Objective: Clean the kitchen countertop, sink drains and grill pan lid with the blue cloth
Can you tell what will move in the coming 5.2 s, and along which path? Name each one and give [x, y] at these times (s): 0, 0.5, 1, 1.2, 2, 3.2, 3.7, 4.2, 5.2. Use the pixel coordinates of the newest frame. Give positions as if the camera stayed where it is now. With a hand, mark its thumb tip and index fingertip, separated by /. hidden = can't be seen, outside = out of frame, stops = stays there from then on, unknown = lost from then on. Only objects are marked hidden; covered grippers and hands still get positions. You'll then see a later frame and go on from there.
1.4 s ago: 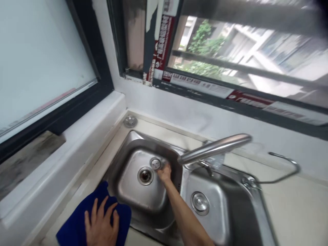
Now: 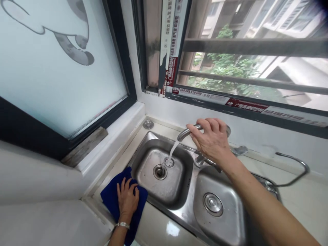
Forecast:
metal drain strainer basket: [169, 163] [169, 163] [167, 167] [162, 169] [162, 166] hidden [164, 163] hidden [166, 164]
right hand: [193, 136]/[186, 127] [186, 151]/[183, 141] [166, 171]/[169, 161] [161, 171]/[165, 164] [161, 169]/[163, 162] unknown

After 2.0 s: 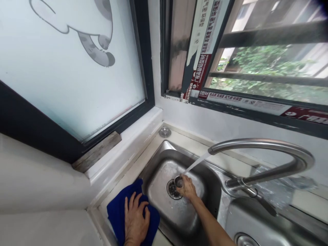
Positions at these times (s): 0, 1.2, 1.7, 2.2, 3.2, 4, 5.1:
metal drain strainer basket: [179, 182] hidden [181, 179] hidden [184, 181] [185, 184] [187, 186]

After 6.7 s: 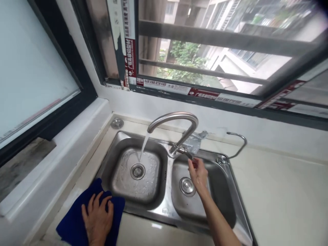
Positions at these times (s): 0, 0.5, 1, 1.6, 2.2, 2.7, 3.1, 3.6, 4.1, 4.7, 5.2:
curved steel faucet: [177, 115] [180, 114] [176, 113] [181, 113] [181, 113] [181, 113] [181, 113] [183, 121] [206, 129] [176, 133] [180, 126]
round steel drain cover: [187, 186] [187, 186] [187, 186] [191, 186] [187, 185] [203, 189] [209, 191] [211, 192] [211, 190] [223, 191] [223, 191]
left hand: [108, 203]/[109, 198] [109, 201]/[110, 197] [108, 201]/[109, 197] [110, 201]/[109, 197] [112, 199]/[108, 199] [117, 208]/[110, 201] [121, 196]/[113, 188] [179, 141]/[171, 137] [241, 155]/[231, 154] [187, 156]/[190, 153] [194, 155]/[191, 151]
right hand: [191, 161]/[194, 159] [191, 155]/[189, 160] [184, 156]/[182, 158] [193, 191]/[196, 193] [188, 188]/[186, 182] [205, 194]/[202, 185] [198, 164]/[195, 158] [206, 189]/[204, 192] [205, 200]/[202, 197] [227, 222]/[218, 217] [243, 213]/[233, 209]

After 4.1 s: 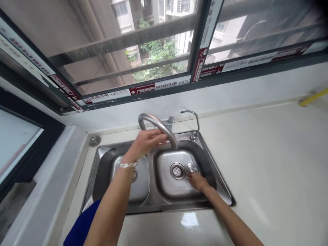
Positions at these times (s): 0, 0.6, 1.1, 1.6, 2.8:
curved steel faucet: [155, 122] [149, 130] [152, 123] [153, 128] [147, 136]
left hand: [167, 138]/[168, 138] [157, 149]/[159, 145] [164, 145]/[162, 142] [163, 152]/[162, 148] [133, 224]/[136, 216]
right hand: [191, 180]/[189, 178] [203, 193]/[198, 191] [207, 181]/[203, 180] [155, 138]/[156, 154] [184, 172]/[184, 168]

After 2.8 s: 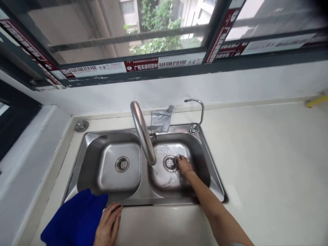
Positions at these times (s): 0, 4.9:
curved steel faucet: [140, 124] [125, 138]
round steel drain cover: [180, 162] [170, 163]
right hand: [176, 165]/[177, 160] [125, 134]/[112, 130]

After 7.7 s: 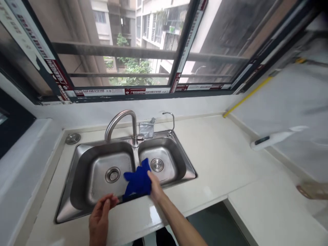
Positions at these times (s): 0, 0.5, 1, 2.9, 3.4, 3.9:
blue cloth: [138, 181] [242, 189] [223, 139] [192, 123] [201, 134] [212, 145]
silver-gray scouring cloth: [147, 128] [147, 128] [147, 128] [148, 134] [154, 111] [172, 121]
left hand: [109, 200]/[110, 197] [151, 198]/[149, 198] [160, 169]/[158, 169] [145, 127]/[145, 128] [157, 111]/[152, 106] [175, 112]/[172, 115]
right hand: [148, 173]/[140, 173] [222, 196]/[217, 187] [204, 140]/[204, 136] [179, 128]/[176, 124] [187, 143]/[183, 137] [195, 153]/[191, 150]

